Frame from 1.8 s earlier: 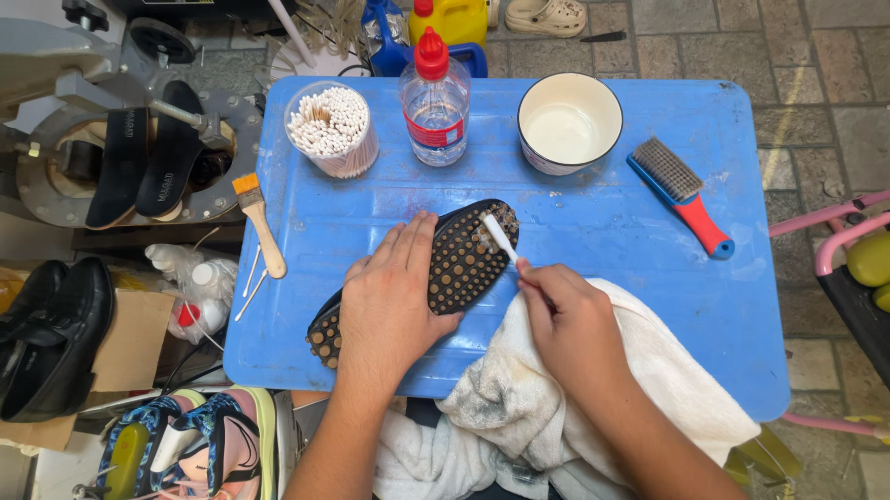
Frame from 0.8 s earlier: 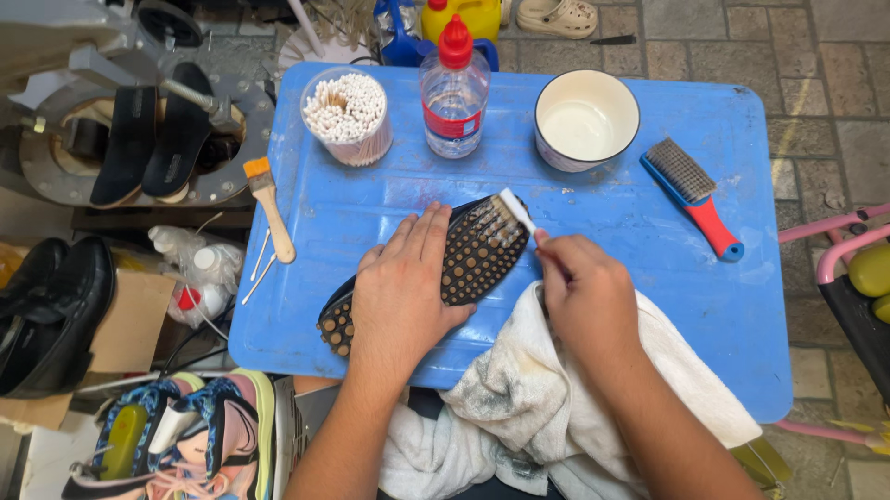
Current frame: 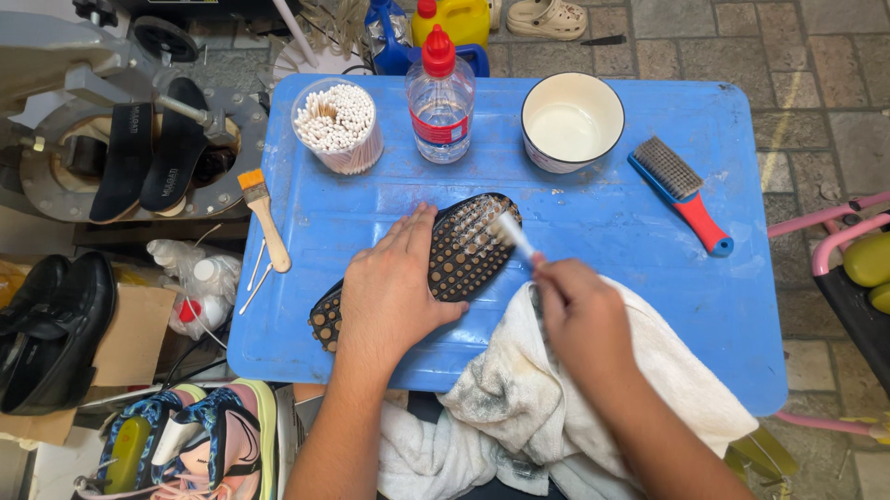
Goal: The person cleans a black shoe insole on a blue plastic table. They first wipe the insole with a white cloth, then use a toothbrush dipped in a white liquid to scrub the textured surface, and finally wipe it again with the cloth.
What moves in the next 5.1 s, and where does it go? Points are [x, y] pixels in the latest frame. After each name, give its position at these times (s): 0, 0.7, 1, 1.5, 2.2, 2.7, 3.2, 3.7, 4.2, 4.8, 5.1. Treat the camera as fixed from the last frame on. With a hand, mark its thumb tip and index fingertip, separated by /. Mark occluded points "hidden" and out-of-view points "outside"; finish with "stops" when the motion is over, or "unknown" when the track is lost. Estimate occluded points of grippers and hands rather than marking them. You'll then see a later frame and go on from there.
black shoe with studded sole: [437, 262] [433, 256] [434, 255] [434, 258] [431, 256] [431, 255] [430, 251] stops
white toothbrush: [533, 256] [513, 270] [532, 253] [596, 143] [597, 141] [603, 116] [549, 236] [523, 257] [533, 245] [530, 251] [523, 261]
right hand: [529, 285]/[526, 280] [532, 286]/[530, 279] [538, 281]/[537, 271] [609, 151]/[603, 141] [606, 157]/[601, 138] [615, 136]/[608, 121] [552, 262]/[549, 243] [533, 279]/[531, 260] [540, 267]/[539, 249] [533, 277]/[530, 261] [528, 289]/[525, 272]

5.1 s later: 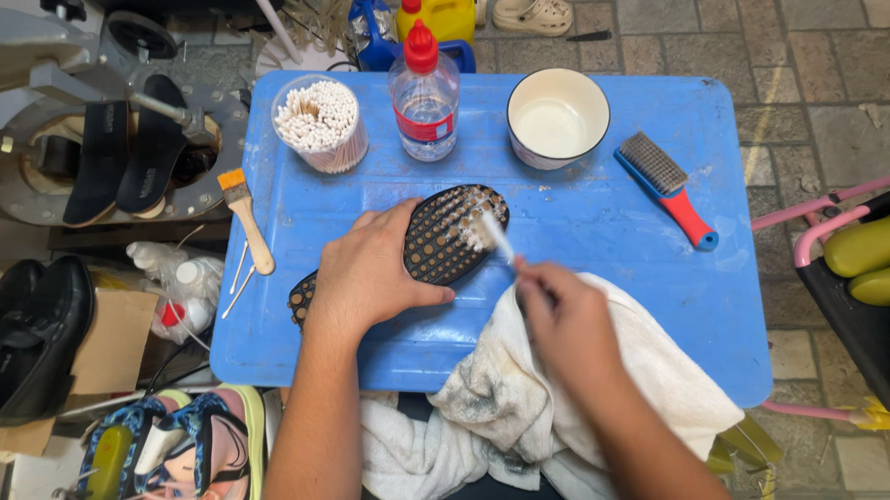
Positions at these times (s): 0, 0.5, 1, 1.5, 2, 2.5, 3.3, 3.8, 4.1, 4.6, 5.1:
black shoe with studded sole: [413, 249] [414, 248] [413, 250] [413, 249] [412, 248] [407, 252] [400, 281] [403, 268] [403, 269] [410, 269] [415, 269]
white toothbrush: [513, 258] [489, 278] [517, 258] [509, 254] [535, 222] [482, 249] [491, 265] [498, 244] [480, 262] [465, 265] [584, 119]
left hand: [448, 302]/[414, 198] [448, 302]/[413, 199] [446, 303]/[413, 200] [445, 303]/[414, 198] [442, 303]/[415, 201] [436, 305]/[411, 201] [418, 331]/[410, 223] [426, 318]/[402, 217] [428, 318]/[398, 214] [434, 319]/[398, 216] [437, 322]/[400, 216]
right hand: [518, 287]/[514, 270] [505, 298]/[505, 291] [521, 289]/[519, 280] [556, 266]/[531, 255] [552, 229]/[539, 229] [532, 252]/[504, 247] [504, 272]/[508, 263] [501, 259]/[520, 254] [482, 271]/[496, 270] [483, 276]/[484, 267] [601, 122]/[601, 122]

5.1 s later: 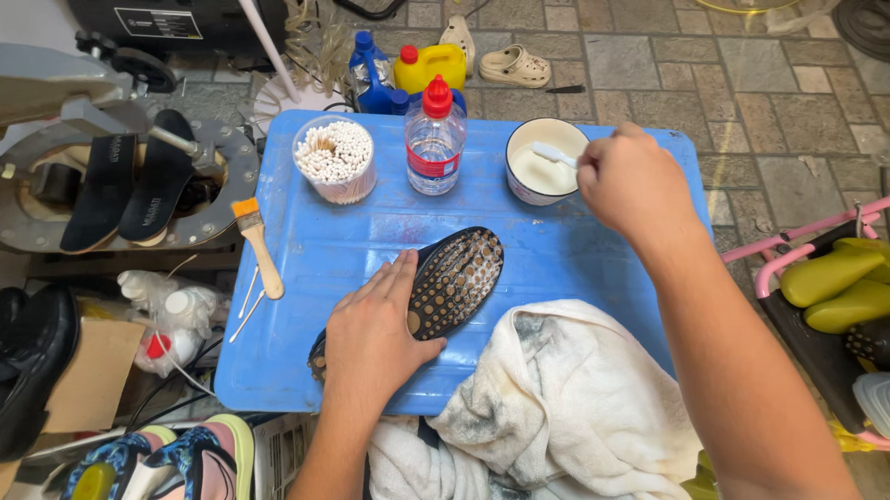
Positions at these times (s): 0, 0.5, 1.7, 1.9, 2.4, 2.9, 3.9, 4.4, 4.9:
white toothbrush: [574, 162] [578, 161] [465, 304] [500, 274] [498, 276] [520, 262] [471, 286] [465, 324] [483, 304]
right hand: [590, 166]/[589, 165] [588, 182]/[587, 164] [485, 315]/[484, 309] [501, 300]/[500, 294] [501, 292]/[500, 286] [521, 279]/[521, 268] [478, 309]/[479, 306] [481, 340]/[480, 332] [488, 333]/[489, 329]

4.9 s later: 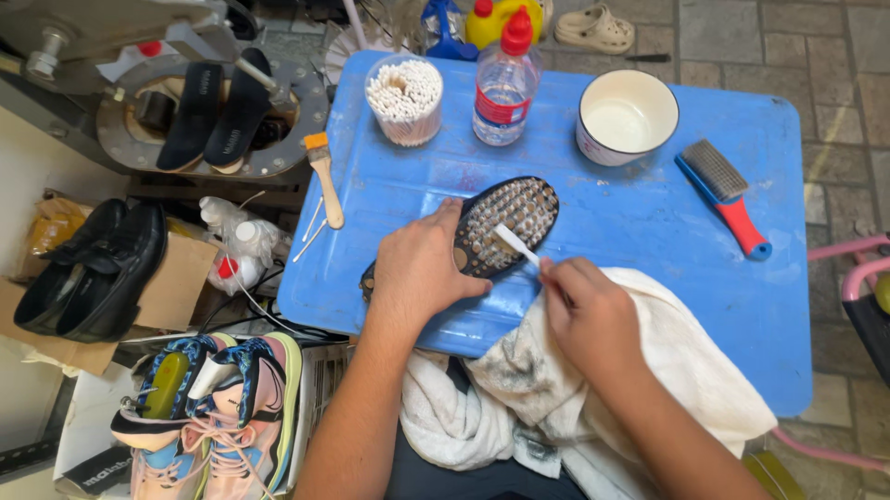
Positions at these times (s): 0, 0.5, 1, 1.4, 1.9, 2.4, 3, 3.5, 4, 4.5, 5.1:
white toothbrush: [535, 260] [503, 259] [488, 253] [485, 246] [492, 253] [504, 243] [505, 219] [511, 233] [544, 236] [540, 250] [548, 221]
left hand: [485, 295]/[452, 203] [484, 298]/[455, 198] [469, 302]/[447, 201] stops
right hand: [538, 288]/[538, 285] [509, 286]/[507, 268] [495, 283]/[497, 269] [489, 278]/[492, 261] [494, 279]/[499, 268] [508, 275]/[511, 259] [508, 244]/[512, 231] [517, 259]/[520, 244] [544, 257]/[551, 248] [540, 273]/[545, 261] [543, 245]/[547, 235]

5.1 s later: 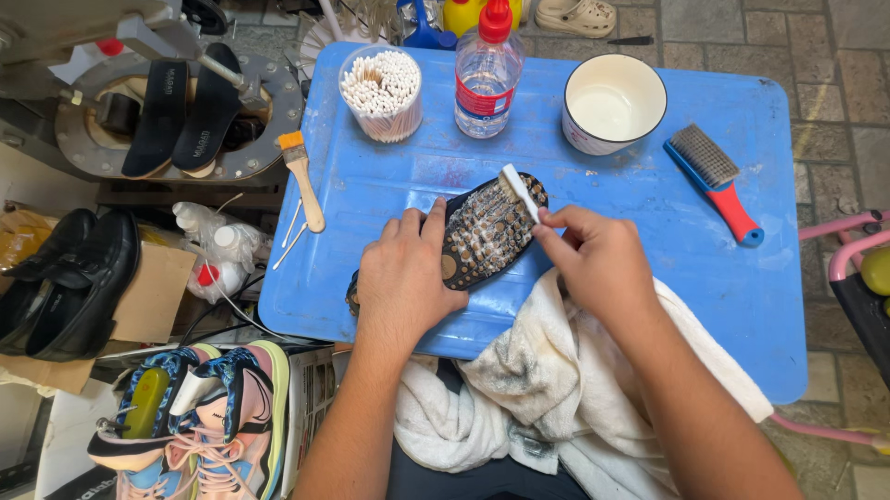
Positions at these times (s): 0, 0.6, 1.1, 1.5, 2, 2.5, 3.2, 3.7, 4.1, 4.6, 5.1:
white toothbrush: [537, 215] [545, 213] [562, 217] [568, 220] [545, 217] [556, 251] [542, 268] [550, 265] [598, 196] [629, 131] [549, 239]
right hand: [533, 241]/[537, 230] [538, 235]/[541, 227] [566, 231]/[567, 224] [573, 232]/[571, 226] [554, 233]/[554, 225] [552, 275]/[549, 270] [546, 288]/[546, 283] [547, 291]/[546, 283] [604, 214]/[605, 203] [639, 123]/[644, 125] [562, 252]/[555, 235]

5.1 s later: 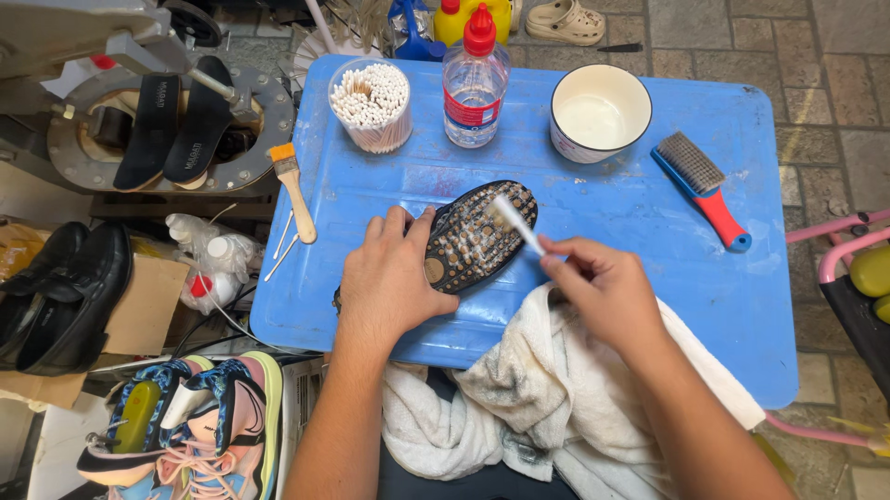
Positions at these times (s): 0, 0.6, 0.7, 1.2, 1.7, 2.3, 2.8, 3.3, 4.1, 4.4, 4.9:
white toothbrush: [537, 246] [550, 228] [528, 253] [538, 258] [550, 233] [537, 246] [516, 232] [501, 246] [550, 221] [515, 264] [527, 251]
right hand: [550, 259]/[543, 242] [547, 259]/[544, 241] [544, 265]/[540, 246] [545, 282]/[544, 263] [557, 250]/[558, 234] [543, 265]/[543, 250] [528, 246]/[529, 232] [525, 252]/[524, 238] [559, 232]/[562, 218] [533, 283]/[531, 263] [534, 282]/[534, 263]

